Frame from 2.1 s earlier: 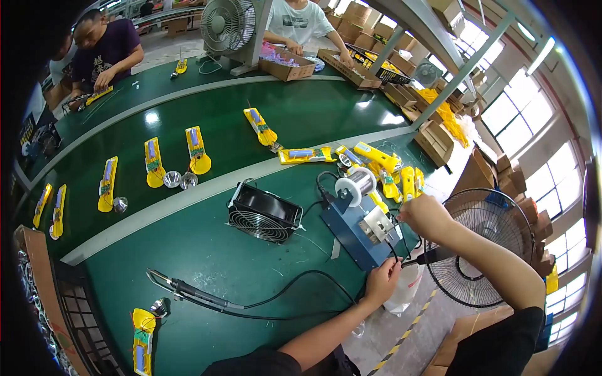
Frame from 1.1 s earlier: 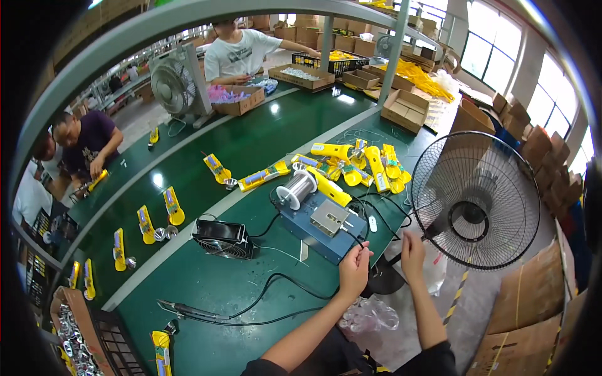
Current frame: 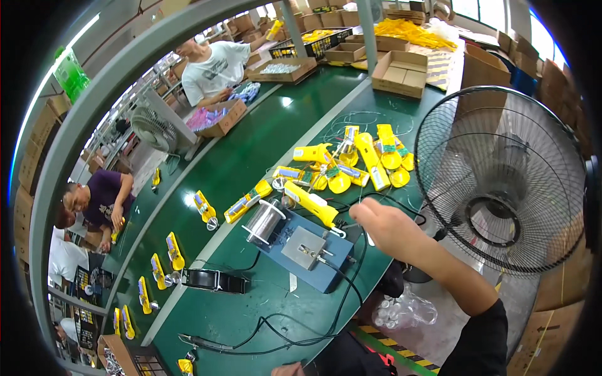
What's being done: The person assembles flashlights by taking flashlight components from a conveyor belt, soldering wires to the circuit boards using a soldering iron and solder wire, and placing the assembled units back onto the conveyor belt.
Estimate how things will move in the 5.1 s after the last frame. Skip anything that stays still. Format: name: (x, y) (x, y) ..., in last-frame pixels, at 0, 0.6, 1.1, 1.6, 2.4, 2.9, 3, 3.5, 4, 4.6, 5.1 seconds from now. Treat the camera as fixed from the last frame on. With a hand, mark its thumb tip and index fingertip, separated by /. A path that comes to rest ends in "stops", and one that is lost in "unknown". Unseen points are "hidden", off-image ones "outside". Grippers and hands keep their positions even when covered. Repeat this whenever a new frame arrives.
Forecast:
soldering iron with black handle and cable: (207, 344) (207, 344) (207, 344) (204, 341) (203, 330) (199, 319) (198, 314) (204, 317) (214, 312) (208, 315) (213, 321)
left hand: (298, 367)/(297, 364) (305, 367)/(304, 364) outside outside (212, 341)/(215, 330) (204, 327)/(208, 319) (209, 335)/(211, 327) (300, 368)/(302, 364) (303, 370)/(305, 365) (305, 374)/(305, 370) outside
right hand: (368, 222)/(364, 211) (341, 223)/(334, 218) (268, 279)/(266, 273) (218, 349)/(212, 338) outside/(236, 375) (207, 321)/(206, 314) (203, 315)/(202, 309) (203, 319)/(204, 312) (212, 310)/(215, 306) (207, 313)/(209, 308) (210, 316)/(212, 317)

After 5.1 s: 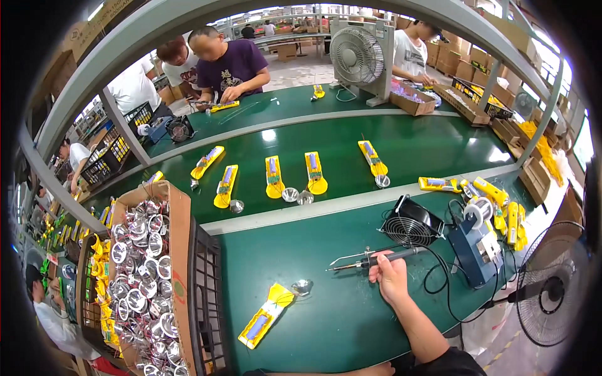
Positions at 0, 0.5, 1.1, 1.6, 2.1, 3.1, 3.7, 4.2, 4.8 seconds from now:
soldering iron with black handle and cable: (376, 260) (373, 261) (407, 260) (400, 262) (400, 262) (401, 262) (401, 262) (403, 262) (401, 271)
left hand: (394, 369)/(391, 365) (383, 373)/(381, 365) outside/(376, 372) (392, 367)/(387, 371) (394, 365)/(387, 372) (391, 367)/(384, 371) (388, 362)/(383, 368) (385, 369)/(380, 371) (295, 336)/(289, 334)
right hand: (380, 254)/(375, 256) (372, 259)/(372, 256) (405, 255)/(410, 255) (399, 258)/(404, 259) (398, 259)/(404, 259) (398, 259)/(403, 258) (399, 257)/(402, 258) (402, 258)/(406, 258) (398, 267)/(402, 264)

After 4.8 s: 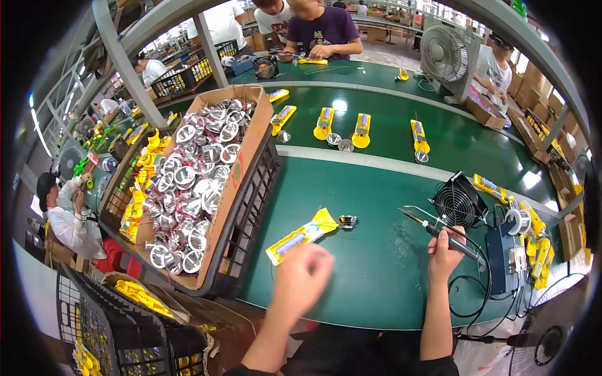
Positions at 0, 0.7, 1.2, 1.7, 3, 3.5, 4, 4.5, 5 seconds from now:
soldering iron with black handle and cable: (442, 236) (396, 235) (373, 242) (368, 243) (367, 246) (429, 235) (450, 252) (449, 262) (444, 274)
yellow flashlight half with battery and reflector: (301, 237) (311, 236) (311, 235) (313, 236) (314, 236) (310, 232) (304, 237) stops
left hand: (328, 260)/(323, 257) (306, 237)/(304, 234) (312, 242)/(309, 236) (311, 242)/(307, 240) (311, 242)/(308, 238) (303, 241)/(299, 232) (451, 338)/(457, 328) (432, 282)/(430, 279) (434, 275)/(442, 274)
right hand: (441, 231)/(445, 231) (395, 232)/(407, 230) (368, 240)/(382, 238) (362, 242)/(376, 241) (364, 246)/(378, 241) (430, 230)/(437, 228) (453, 248)/(452, 247) (451, 257)/(452, 256) (444, 272)/(445, 269)

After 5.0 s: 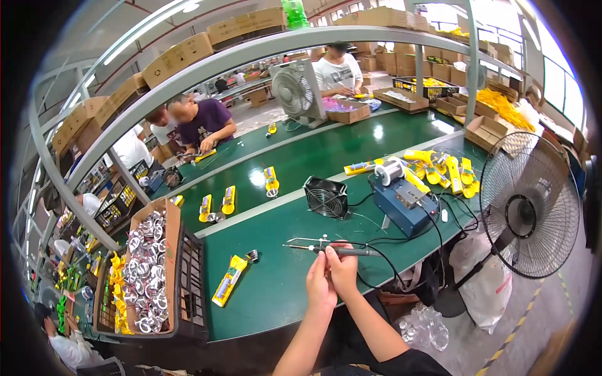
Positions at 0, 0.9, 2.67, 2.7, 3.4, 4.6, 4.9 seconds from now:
soldering iron with black handle and cable: (331, 250) (313, 188) (348, 223) (348, 223) (340, 227) stops
yellow flashlight half with battery and reflector: (229, 280) (229, 280) (229, 280) (229, 280) (234, 278) (257, 281) (257, 281)
left hand: (318, 254)/(328, 251) (421, 283)/(420, 265) (351, 321)/(355, 317) (346, 322)/(350, 317) (244, 285)/(231, 271) (260, 316)/(255, 312) (264, 314)/(262, 308)
right hand: (328, 248)/(332, 246) (307, 182)/(308, 181) (345, 218)/(349, 217) (346, 218)/(350, 217) (339, 224)/(342, 223) (341, 221)/(344, 218) (341, 219)/(343, 219)

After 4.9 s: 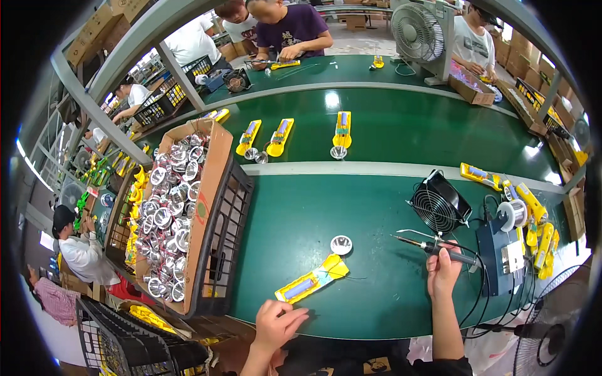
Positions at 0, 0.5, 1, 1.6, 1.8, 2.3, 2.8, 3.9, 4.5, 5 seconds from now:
soldering iron with black handle and cable: (439, 251) (442, 252) (422, 268) (385, 283) (385, 282) (384, 281) (385, 281) (383, 281) (384, 281) (415, 277)
left hand: (303, 317)/(304, 310) (309, 299)/(307, 298) (314, 292)/(312, 290) stops
right hand: (444, 247)/(444, 244) (445, 248)/(446, 244) (423, 266)/(430, 262) (380, 284)/(392, 278) (380, 282)/(392, 276) (380, 281)/(391, 275) (380, 280)/(391, 274) (379, 281)/(389, 275) (380, 282)/(389, 275) (415, 277)/(426, 271)

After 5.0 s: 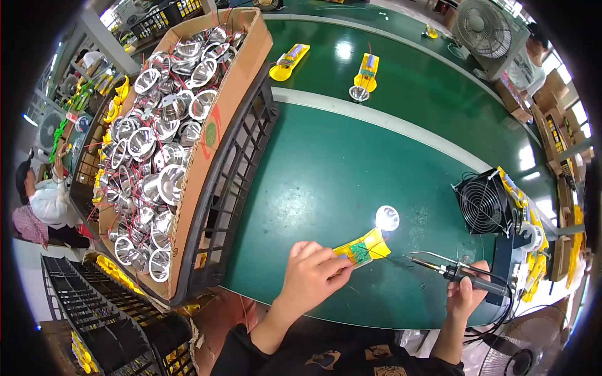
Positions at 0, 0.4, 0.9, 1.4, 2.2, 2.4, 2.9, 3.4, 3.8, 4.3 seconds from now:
soldering iron with black handle and cable: (461, 276) (470, 259) (471, 264) (466, 264) (470, 262) (475, 259) (483, 273) (474, 285) (456, 296) (470, 302)
yellow flashlight half with battery and reflector: (354, 253) (350, 253) (345, 192) (313, 55) (299, 67) stops
yellow flashlight half with battery and reflector: (289, 62) (289, 62) (289, 62) (289, 62) (280, 52) (292, 31) (370, 195) (349, 266) (337, 270) (349, 234)
left hand: (346, 267)/(346, 265) (344, 267)/(343, 262) (345, 216)/(339, 188) (321, 68)/(305, 62) (272, 62)/(265, 56) (281, 49)/(273, 38) (340, 217)/(345, 186) (322, 281)/(327, 259) (283, 289)/(281, 282) (343, 230)/(312, 217)
right hand: (466, 278)/(468, 271) (474, 257)/(476, 254) (468, 263)/(475, 259) (459, 266)/(464, 260) (467, 262)/(471, 259) (477, 257)/(480, 254) (485, 271)/(488, 268) (477, 285)/(478, 278) (461, 295)/(460, 287) (475, 306)/(474, 297)

